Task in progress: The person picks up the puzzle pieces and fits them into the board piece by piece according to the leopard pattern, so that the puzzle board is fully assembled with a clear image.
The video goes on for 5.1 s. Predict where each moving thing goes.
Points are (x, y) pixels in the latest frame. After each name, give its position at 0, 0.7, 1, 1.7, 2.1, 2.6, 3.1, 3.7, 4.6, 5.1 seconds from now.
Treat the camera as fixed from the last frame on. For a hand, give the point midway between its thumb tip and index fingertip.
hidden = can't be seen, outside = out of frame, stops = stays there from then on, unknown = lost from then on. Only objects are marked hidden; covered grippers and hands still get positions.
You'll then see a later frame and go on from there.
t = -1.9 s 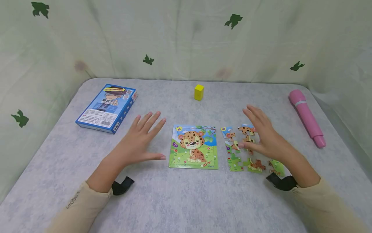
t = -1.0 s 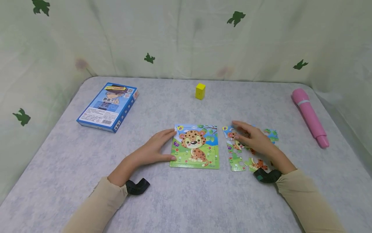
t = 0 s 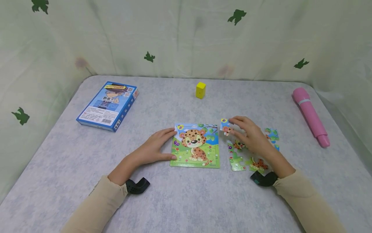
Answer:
puzzle corner piece with sky and yellow logo: (227, 126) (191, 132) (187, 133) (183, 132) stops
puzzle piece with leopard forehead: (249, 128) (249, 128) (249, 128) (249, 128) (249, 128) (249, 128) (249, 128) (250, 127) (208, 130) (195, 132)
right hand: (224, 127) (188, 133) (184, 134) (179, 131) (187, 125) (237, 115) (247, 122) (247, 128) (205, 132) (193, 134)

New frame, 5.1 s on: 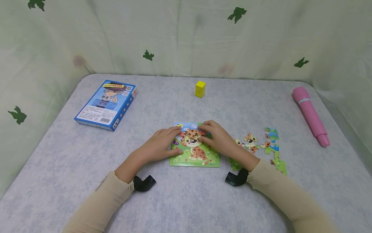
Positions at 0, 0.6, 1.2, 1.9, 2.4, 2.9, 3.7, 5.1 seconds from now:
puzzle corner piece with sky and leaves: (272, 133) (272, 133) (272, 133) (272, 133) (272, 133) (272, 133) (242, 125) (208, 133)
right hand: (192, 133) (191, 132) (193, 131) (253, 121) (268, 127) (268, 133) (240, 127) (202, 133)

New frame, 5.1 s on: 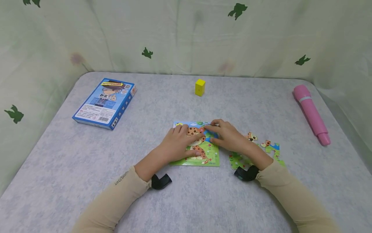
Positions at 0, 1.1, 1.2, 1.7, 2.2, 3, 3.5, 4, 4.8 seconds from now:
puzzle piece with leopard cheek and butterfly: (234, 143) (234, 143) (234, 143) (233, 139) (202, 138) (185, 142) stops
left hand: (197, 143) (169, 144) stops
right hand: (202, 132) (230, 141) (230, 143) (229, 141) (198, 139) (177, 142) (177, 142) (214, 132) (247, 138)

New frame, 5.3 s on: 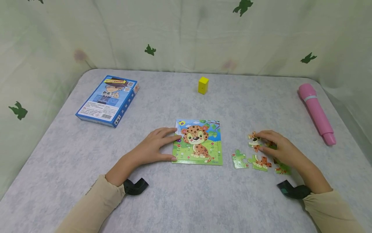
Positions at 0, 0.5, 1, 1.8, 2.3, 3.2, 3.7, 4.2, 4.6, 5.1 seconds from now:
puzzle piece with leopard nose: (255, 140) (250, 137) (212, 135) (197, 141) stops
puzzle edge piece with grass and spotted tab: (276, 145) (276, 145) (276, 145) (276, 145) (276, 145) (276, 145) (275, 146) (272, 142) (238, 138) (206, 140)
left hand: (174, 147) (175, 147) (177, 146) (186, 153) (186, 153) unknown
right hand: (251, 142) (246, 138) (210, 136) (192, 141) (200, 137) (263, 138) (263, 145) (261, 141) (229, 138) (200, 141)

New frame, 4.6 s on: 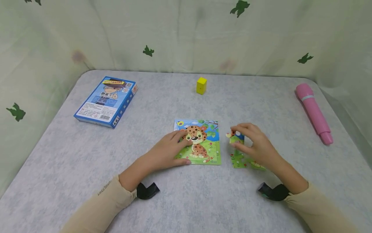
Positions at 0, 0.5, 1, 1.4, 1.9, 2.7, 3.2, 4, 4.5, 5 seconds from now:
puzzle edge piece with grass and spotted tab: (236, 138) (205, 140) (208, 142) stops
green grass corner puzzle piece: (239, 161) (239, 161) (239, 161) (239, 161) (239, 161) (238, 159) (213, 146) (185, 152) stops
left hand: (186, 152) (188, 152) (194, 151) (190, 149) (171, 146) (170, 147) (170, 147) (172, 154) (172, 158) (172, 157)
right hand: (227, 138) (198, 141) (197, 140) (208, 138) (234, 152) (234, 158) (210, 146) (179, 149) (178, 150) (201, 142)

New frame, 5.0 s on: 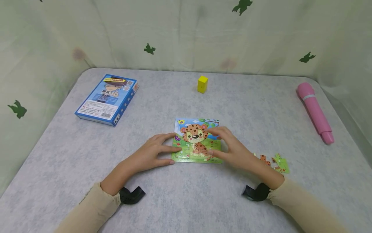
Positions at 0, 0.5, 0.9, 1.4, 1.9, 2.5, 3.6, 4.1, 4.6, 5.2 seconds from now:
puzzle piece with leopard paws: (263, 159) (263, 159) (263, 159) (260, 160) (249, 154) (204, 150) (198, 152) stops
right hand: (202, 141) (250, 148) (252, 155) (251, 160) (241, 155) (197, 152) (194, 151) (242, 148) (277, 156) (274, 163)

